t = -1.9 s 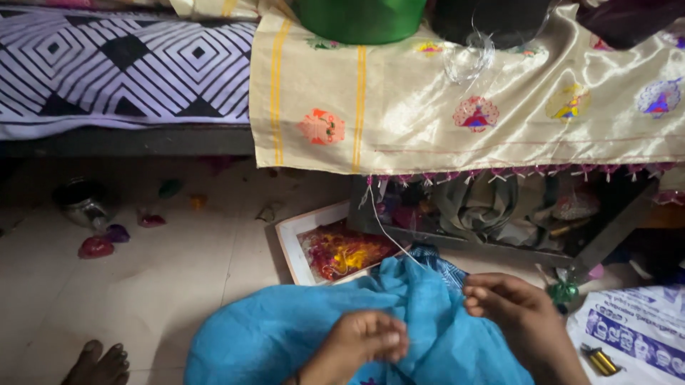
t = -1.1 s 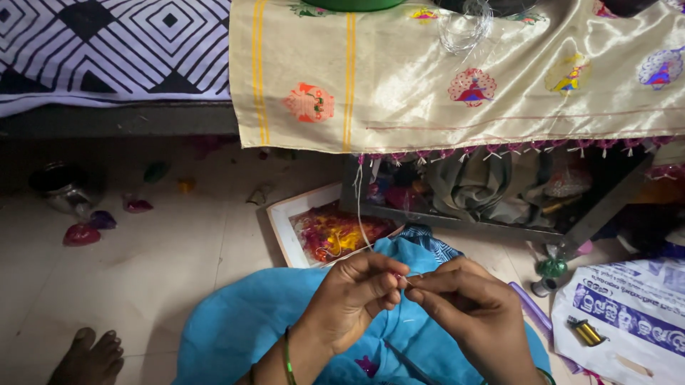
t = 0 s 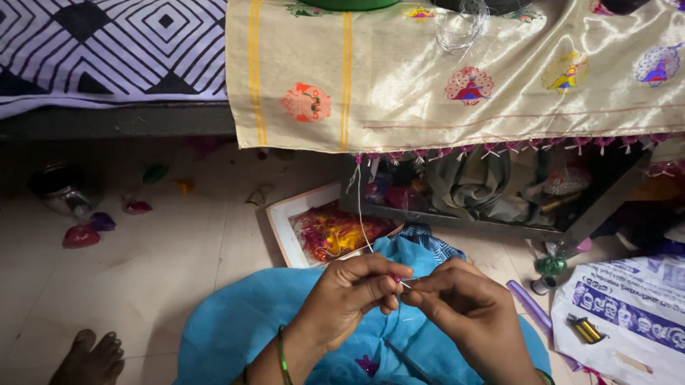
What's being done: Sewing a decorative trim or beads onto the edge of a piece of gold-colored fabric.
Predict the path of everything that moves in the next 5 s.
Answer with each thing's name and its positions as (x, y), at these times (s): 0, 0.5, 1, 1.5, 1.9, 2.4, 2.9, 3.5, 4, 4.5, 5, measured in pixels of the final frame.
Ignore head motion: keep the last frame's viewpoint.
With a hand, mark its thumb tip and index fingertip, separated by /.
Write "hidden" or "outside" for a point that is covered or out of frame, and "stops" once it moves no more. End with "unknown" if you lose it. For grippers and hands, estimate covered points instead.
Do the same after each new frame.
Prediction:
needle with white thread: (366, 237) (365, 238) (384, 230) (377, 233) (380, 226) (384, 225) (375, 230) (352, 212) (362, 205) stops
small magenta bead: (396, 279) (409, 282) (427, 284) (426, 278) (426, 283) (425, 281) (427, 257) (356, 184) (361, 183) stops
left hand: (391, 282)/(405, 275) (401, 282)/(414, 277) (420, 282)/(433, 278) (420, 279)/(432, 273) (417, 280)/(431, 266) (419, 283)/(431, 260) (375, 344)/(368, 338) (340, 175)/(342, 175) (340, 179)/(346, 179) stops
right hand: (418, 301)/(416, 295) (429, 300)/(425, 293) (448, 300)/(444, 296) (442, 294)/(440, 289) (440, 295)/(439, 290) (436, 291)/(435, 288) (435, 270)/(430, 259) (362, 182)/(353, 178) (360, 190)/(351, 181) (365, 190)/(356, 183) (360, 186)/(354, 179)

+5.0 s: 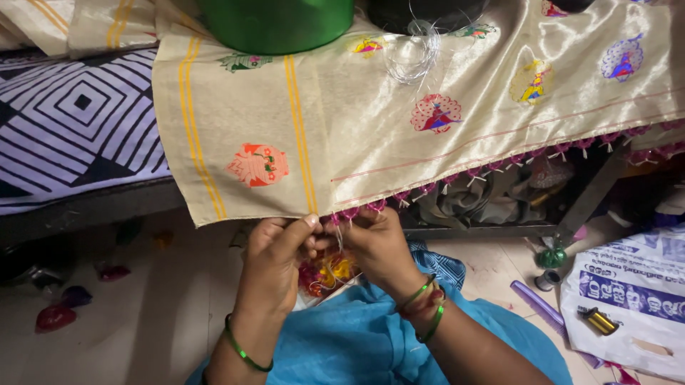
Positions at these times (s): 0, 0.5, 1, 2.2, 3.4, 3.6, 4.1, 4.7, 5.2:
needle with white thread: (340, 242) (329, 251) (318, 244) hidden (471, 194) (423, 221) (371, 250) stops
small magenta bead: (334, 219) (330, 215) hidden (320, 212) (312, 208) (317, 210) (328, 215) (332, 219) (334, 217)
left hand: (309, 220)/(315, 223) (305, 208)/(319, 214) (303, 206)/(318, 203) (304, 204)/(318, 212) (313, 217)/(314, 211) (320, 219)/(317, 214) (331, 224)/(328, 220) stops
right hand: (333, 224)/(324, 217) (322, 220)/(318, 207) (331, 208)/(329, 194) unknown

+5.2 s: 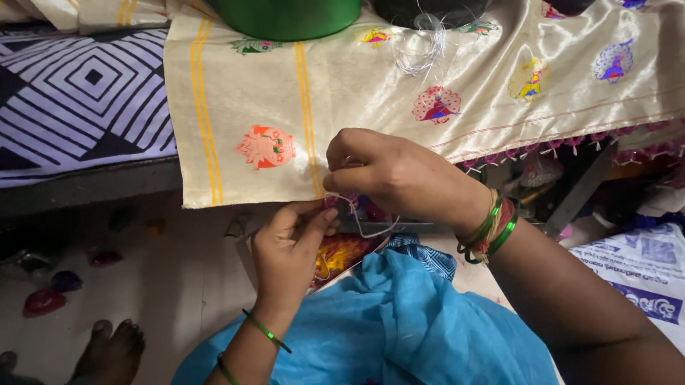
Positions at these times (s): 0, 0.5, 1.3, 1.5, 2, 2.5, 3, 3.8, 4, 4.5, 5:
right hand: (355, 198)/(332, 184) (353, 198)/(330, 186) (351, 210)/(330, 198) (348, 218)/(321, 204) (352, 207)/(328, 195) (347, 214)/(317, 203) (349, 213)/(315, 200) (351, 215)/(323, 201) (351, 214)/(325, 201) (350, 221)/(321, 207) (349, 226)/(318, 212)

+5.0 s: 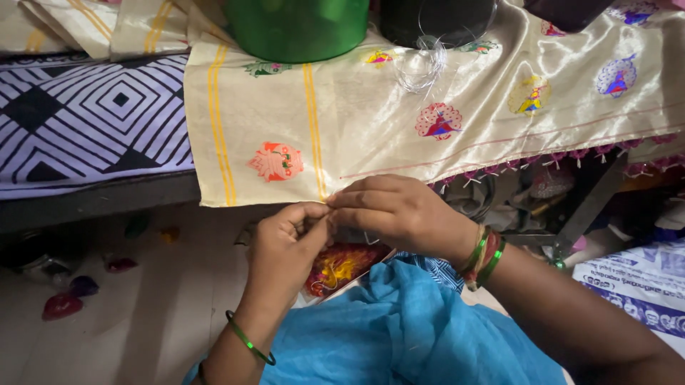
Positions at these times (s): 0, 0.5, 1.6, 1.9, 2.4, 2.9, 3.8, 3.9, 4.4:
needle with white thread: (367, 238) (336, 254) (344, 235) (339, 239) (346, 258) (341, 238) (329, 206) (330, 203) (332, 241)
small magenta bead: hidden (337, 213) (325, 206) stops
left hand: (331, 219)/(335, 216) (334, 222)/(338, 217) (339, 245)/(340, 243) (339, 254)/(342, 254) (343, 222)/(340, 221) (336, 229)/(338, 225) (320, 212)/(323, 198) (321, 207)/(325, 192) (336, 218)/(332, 218)
right hand: (361, 229)/(332, 215) (343, 352)/(343, 356) (351, 228)/(348, 230) (345, 226)/(342, 225) (351, 237)/(345, 228) (354, 235)/(351, 223) (340, 193)/(332, 185) (336, 188)/(332, 184) (358, 205)/(348, 196)

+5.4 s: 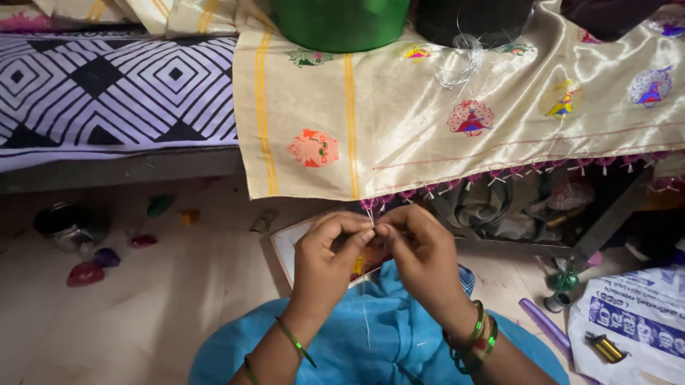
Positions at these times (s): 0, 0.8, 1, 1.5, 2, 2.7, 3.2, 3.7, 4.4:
needle with white thread: (369, 230) (370, 215) (370, 214) (372, 226) (363, 200) (357, 224) (369, 219) (372, 221) (364, 211)
left hand: (367, 231)/(366, 227) (350, 220)/(351, 221) (348, 219)/(349, 220) (365, 232)/(368, 224) (356, 222)/(361, 204) (357, 214)/(356, 215) (362, 218)/(357, 215) (362, 221)/(357, 219) (344, 214)/(340, 215)
right hand: (381, 229)/(380, 229) (397, 213)/(391, 216) (397, 213)/(390, 216) (386, 245)/(383, 238) (380, 205)/(373, 191) (381, 219)/(374, 207) (397, 216)/(399, 207) (406, 215)/(410, 204) (386, 210)/(382, 212)

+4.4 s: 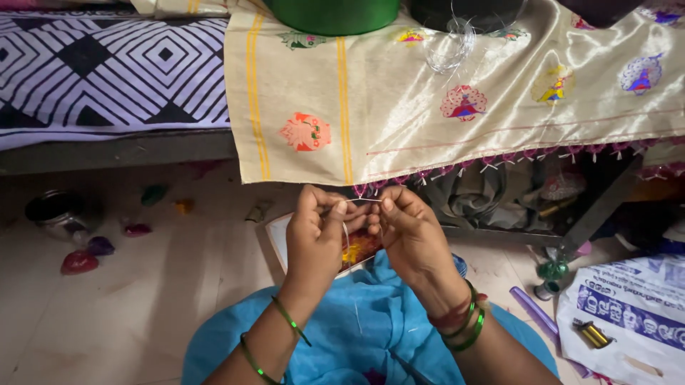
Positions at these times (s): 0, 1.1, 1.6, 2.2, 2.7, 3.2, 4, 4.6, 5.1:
black-handled scissors: (413, 372) (413, 372) (427, 328) (438, 295) (453, 308) (443, 345) (482, 377) stops
needle with white thread: (364, 200) (358, 212) (358, 224) (345, 217) (342, 235) (413, 273) (345, 283) (414, 313) hidden
left hand: (343, 203)/(340, 204) (349, 195)/(346, 198) (348, 202)/(346, 205) (344, 221)/(342, 222) (339, 220)/(338, 220) (418, 281)/(415, 277) (247, 298)/(245, 289) (378, 382)/(382, 377) unknown

